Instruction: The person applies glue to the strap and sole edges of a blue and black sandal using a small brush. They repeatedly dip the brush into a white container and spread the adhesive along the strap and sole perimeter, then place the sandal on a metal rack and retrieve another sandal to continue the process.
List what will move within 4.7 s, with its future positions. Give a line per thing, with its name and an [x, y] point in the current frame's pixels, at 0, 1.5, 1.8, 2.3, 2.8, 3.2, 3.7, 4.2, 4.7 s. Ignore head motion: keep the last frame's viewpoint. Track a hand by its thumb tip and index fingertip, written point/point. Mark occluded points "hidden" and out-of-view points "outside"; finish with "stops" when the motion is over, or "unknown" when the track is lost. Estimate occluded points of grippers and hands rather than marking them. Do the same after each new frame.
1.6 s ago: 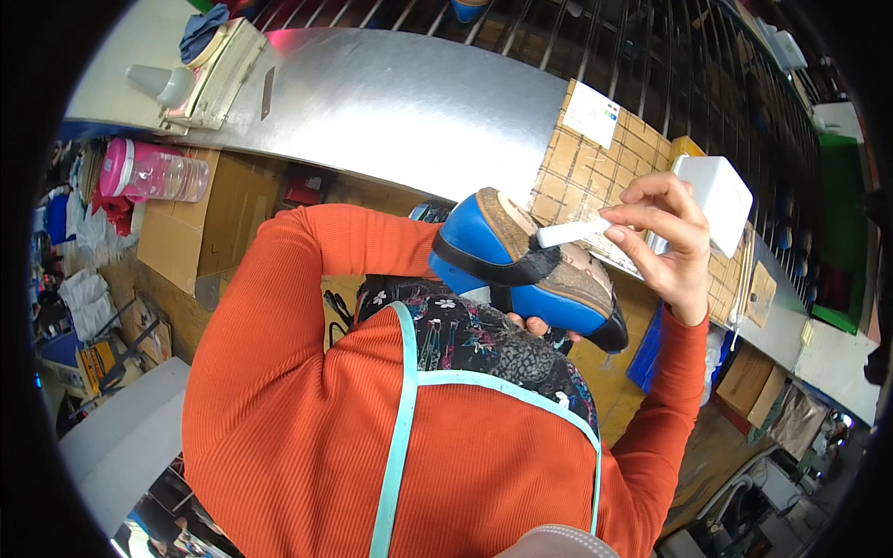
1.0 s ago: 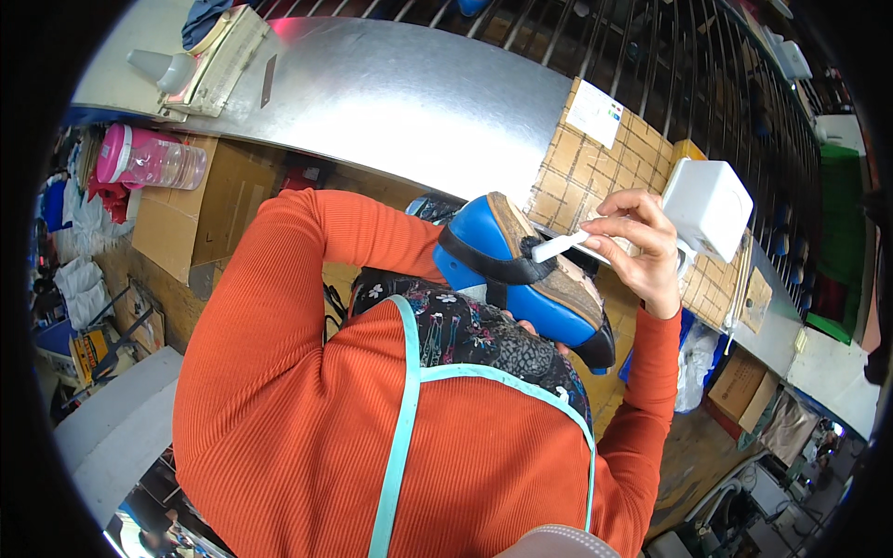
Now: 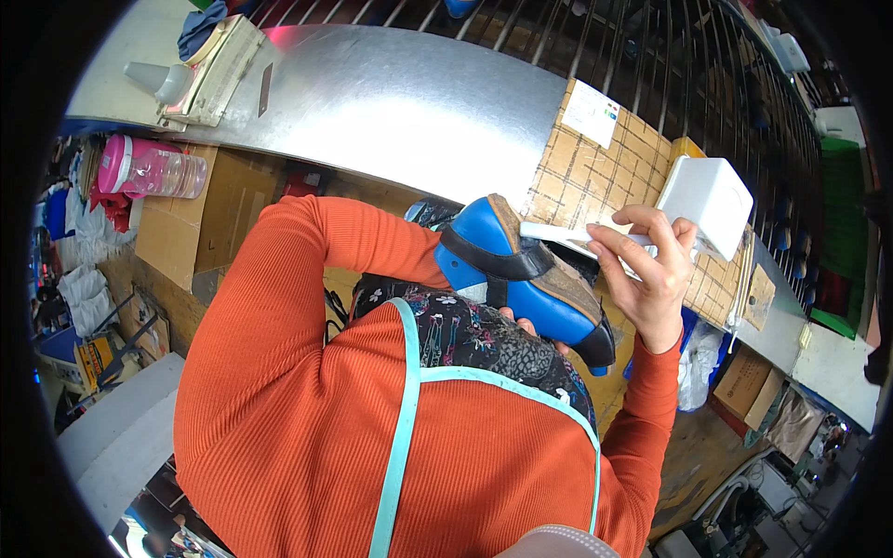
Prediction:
blue and black sandal: [525, 283] hidden hidden [583, 127] [553, 143] [558, 144] [571, 143] [561, 122] [704, 107]
small white glue brush: [561, 233] [554, 219] [623, 228] [608, 179] [604, 155] [612, 147] [673, 116] [669, 225] [775, 187]
right hand: [595, 245]/[595, 230] [580, 234]/[582, 217] [645, 241]/[648, 225] [619, 206]/[638, 193] [611, 185]/[622, 175] [622, 178]/[637, 167] [671, 154]/[686, 146] [614, 232]/[634, 219] [761, 177]/[746, 160]

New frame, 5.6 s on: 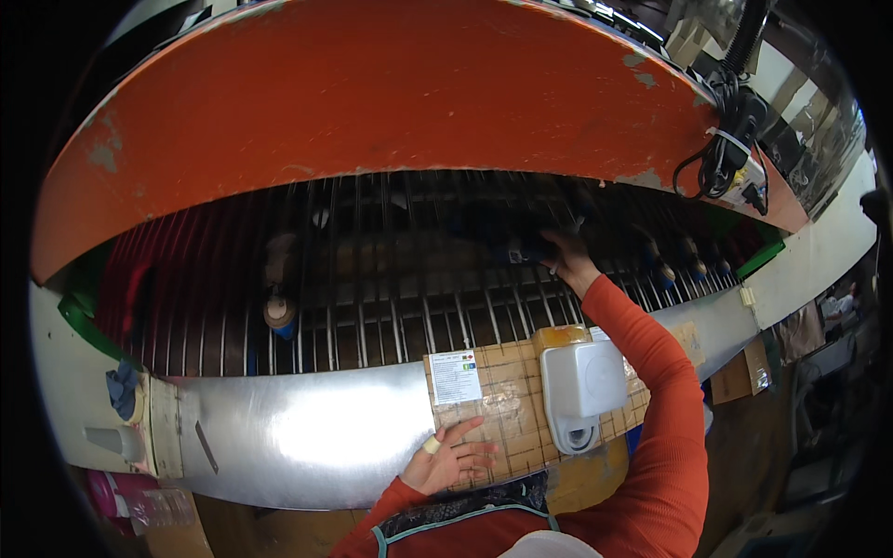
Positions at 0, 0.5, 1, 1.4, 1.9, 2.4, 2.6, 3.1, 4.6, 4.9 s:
blue and black sandal: [505, 237] [516, 266] [484, 281] stops
blue and black sandal: [660, 269] [660, 269] [660, 269] [650, 263] [683, 285] [572, 461] [491, 469] [467, 457] [380, 480] [413, 493]
small white glue brush: [576, 227] [561, 241] [634, 230] [667, 256] [718, 261] [681, 477] [595, 492] [548, 505] [589, 428] [587, 431]
left hand: [440, 424]/[480, 421] [427, 424]/[467, 419] [391, 420]/[437, 420] [373, 422]/[416, 422] [417, 409]/[453, 404] [492, 426]/[497, 370] [422, 421]/[431, 390] [403, 407]/[374, 369] [409, 483]/[345, 441] [449, 474]/[386, 438]
right hand: [542, 230]/[540, 227] [529, 275]/[552, 232] [617, 256]/[634, 236] [643, 281]/[664, 266] [684, 273]/[705, 276] [582, 493]/[644, 471] [512, 501]/[559, 486] [499, 495]/[534, 485] [599, 442]/[602, 437] [599, 444]/[601, 440]

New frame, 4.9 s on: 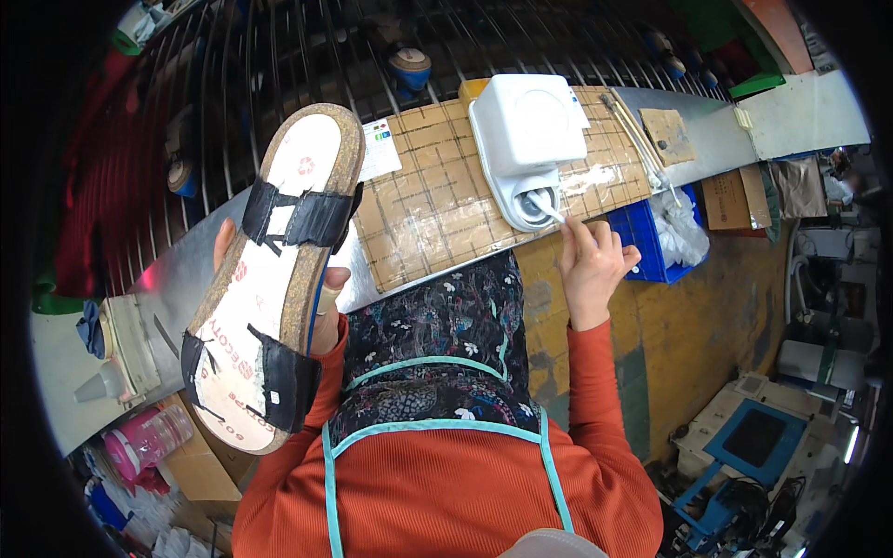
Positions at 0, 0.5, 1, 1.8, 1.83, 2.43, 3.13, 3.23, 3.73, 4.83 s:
blue and black sandal: [276, 279] [310, 267] [411, 229] [386, 253] [386, 252] [390, 256] [394, 256] [394, 260] [400, 255] [383, 241]
small white glue brush: [550, 209] [568, 219] [532, 187] [465, 125] [464, 125] [476, 161] [485, 163] [486, 164] [487, 186] [488, 156]
left hand: [352, 260]/[246, 217] [305, 224]/[275, 181] [412, 197]/[381, 169] [385, 226]/[369, 205] [385, 225]/[369, 204] [389, 220]/[379, 196] [398, 219]/[392, 192] [399, 220]/[394, 192] [405, 218]/[400, 189] [392, 201]/[363, 184]
right hand: [567, 226]/[570, 221] [580, 232]/[575, 238] [562, 213]/[578, 195] [484, 162]/[494, 142] [486, 159]/[497, 139] [505, 176]/[515, 153] [517, 177]/[522, 155] [518, 174]/[523, 153] [525, 190]/[527, 166] [503, 178]/[506, 156]

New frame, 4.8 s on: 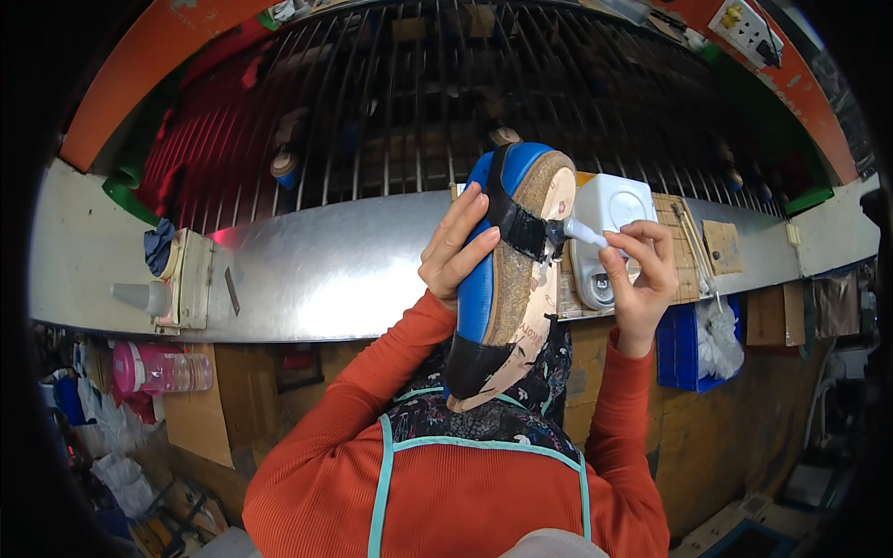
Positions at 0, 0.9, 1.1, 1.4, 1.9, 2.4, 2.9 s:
blue and black sandal: [512, 272] [486, 265] [486, 266] [488, 269] [493, 278] [493, 279] [484, 266]
small white glue brush: [587, 236] [541, 268] [541, 262] [544, 259] [558, 258] [551, 273] [541, 288]
left hand: [510, 250]/[500, 228] [482, 250]/[490, 233] [481, 247]/[493, 234] [481, 249]/[496, 238] [493, 260]/[500, 243] [495, 258]/[503, 239] [480, 237]/[484, 217]
right hand: [594, 254]/[600, 238] [558, 296]/[570, 280] [559, 292]/[572, 277] [563, 288]/[577, 273] [575, 278]/[588, 261] [575, 283]/[582, 266] [561, 294]/[566, 278]

